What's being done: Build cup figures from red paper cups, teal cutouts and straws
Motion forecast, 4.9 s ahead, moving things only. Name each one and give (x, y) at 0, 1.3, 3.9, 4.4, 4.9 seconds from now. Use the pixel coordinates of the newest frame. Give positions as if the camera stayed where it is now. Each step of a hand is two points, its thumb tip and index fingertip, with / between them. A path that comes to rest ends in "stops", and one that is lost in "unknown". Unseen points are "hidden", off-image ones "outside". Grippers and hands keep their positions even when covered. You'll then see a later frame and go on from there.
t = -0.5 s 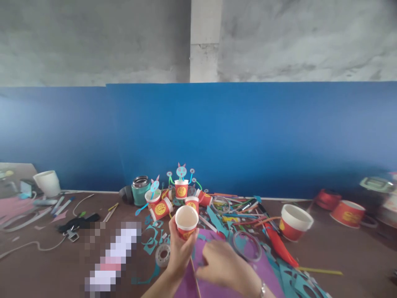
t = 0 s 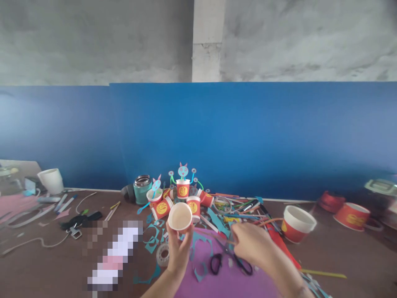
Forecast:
red paper cup: (181, 220) (202, 230) hidden (188, 222) (186, 222)
wooden stick: (227, 241) (222, 225) (197, 273) (204, 270) (202, 256)
left hand: (190, 224)/(177, 213) (205, 243)/(195, 217) unknown
right hand: (243, 246)/(235, 246) (244, 222)/(242, 225) (185, 252)/(184, 265) (186, 243)/(188, 258) (193, 235)/(192, 238)

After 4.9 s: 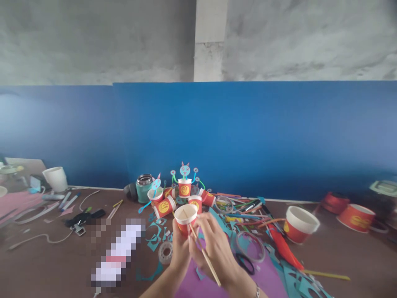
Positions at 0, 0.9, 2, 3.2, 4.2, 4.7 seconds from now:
wooden stick: (204, 254) (214, 240) (218, 241) (217, 234) (208, 248) (235, 209)
right hand: (195, 234)/(194, 237) (200, 223)/(200, 242) (205, 229)/(210, 246) (205, 223)/(206, 241) (200, 233)/(201, 242) (235, 212)/(222, 200)

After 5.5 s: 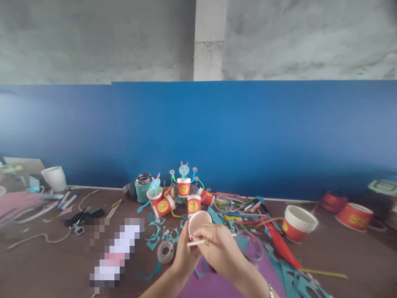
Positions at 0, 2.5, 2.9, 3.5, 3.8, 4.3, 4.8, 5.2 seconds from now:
red paper cup: (199, 224) (186, 219) (185, 219) (186, 221) (187, 221) (186, 220) (190, 221) (190, 223)
black-handled scissors: hidden (207, 237) (202, 247) (202, 247) (201, 247) (201, 248) (214, 243) (205, 252)
wooden stick: (200, 242) (192, 270) stops
left hand: (208, 239)/(199, 222) (187, 217)/(190, 218) (187, 217)/(191, 219) (185, 215)/(192, 220) (185, 215)/(192, 220) (185, 216)/(192, 220) (193, 224)/(192, 223) (192, 222)/(193, 223)
right hand: (201, 238)/(199, 249) (204, 243)/(201, 256) (207, 250)/(199, 239) (211, 251)/(198, 235) (211, 252)/(198, 236) (211, 253)/(199, 236) (203, 240)/(197, 249) (215, 254)/(200, 237)

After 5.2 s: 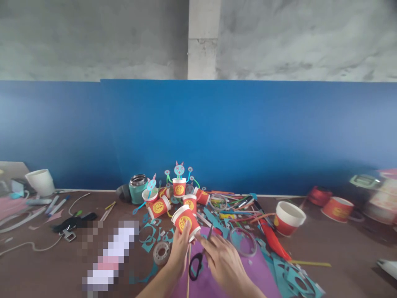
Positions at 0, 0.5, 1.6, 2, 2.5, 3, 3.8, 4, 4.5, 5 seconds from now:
red paper cup: (185, 223) (176, 219) (190, 226) (191, 225) (190, 225) (193, 228) (181, 220) (175, 219) (171, 217) (184, 218)
black-handled scissors: (201, 251) (210, 249) (206, 263) stops
wooden stick: (189, 271) (189, 271) (219, 247) (218, 239) (216, 242) (210, 234) (202, 230) (200, 229) (216, 193) (213, 208)
left hand: (188, 222)/(189, 223) (191, 221)/(181, 212) (195, 229)/(182, 214) (196, 229)/(184, 215) (196, 230)/(184, 217) (198, 231)/(187, 218) (186, 221)/(181, 218) (178, 217)/(174, 216) (170, 214)/(181, 216) (181, 216)/(198, 222)
right hand: (210, 252)/(195, 237) (225, 247)/(211, 234) (211, 245)/(202, 246) (207, 238)/(199, 237) (205, 239)/(198, 243) (202, 236)/(197, 234) unknown

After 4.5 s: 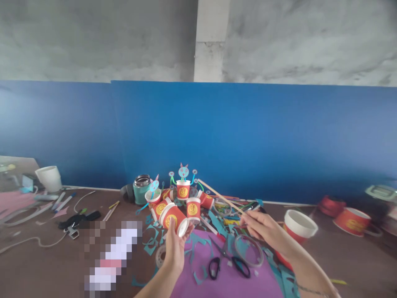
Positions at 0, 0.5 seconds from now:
red paper cup: (174, 220) (188, 222)
wooden stick: (222, 198) (218, 214)
left hand: (173, 217)/(184, 220) (185, 220)/(202, 227)
right hand: (242, 213)/(242, 225) (200, 236)/(197, 247)

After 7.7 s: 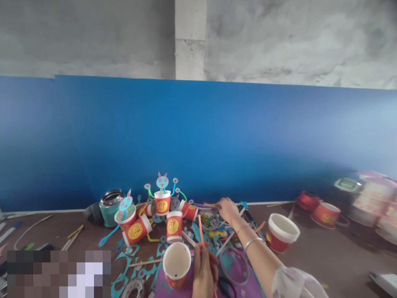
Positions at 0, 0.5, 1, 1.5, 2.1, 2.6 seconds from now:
orange straw: (203, 243) (204, 246) (205, 241) (202, 236) stops
orange straw: (211, 205) (220, 212) (209, 232) (206, 233) stops
purple straw: (203, 208) (203, 208) (203, 208) (203, 208) (203, 208) (220, 210)
right hand: (219, 207)/(215, 209) (216, 213)/(214, 212) (212, 216)/(213, 229) (218, 211)/(219, 205) (218, 208)/(217, 208) (215, 211)/(210, 211)

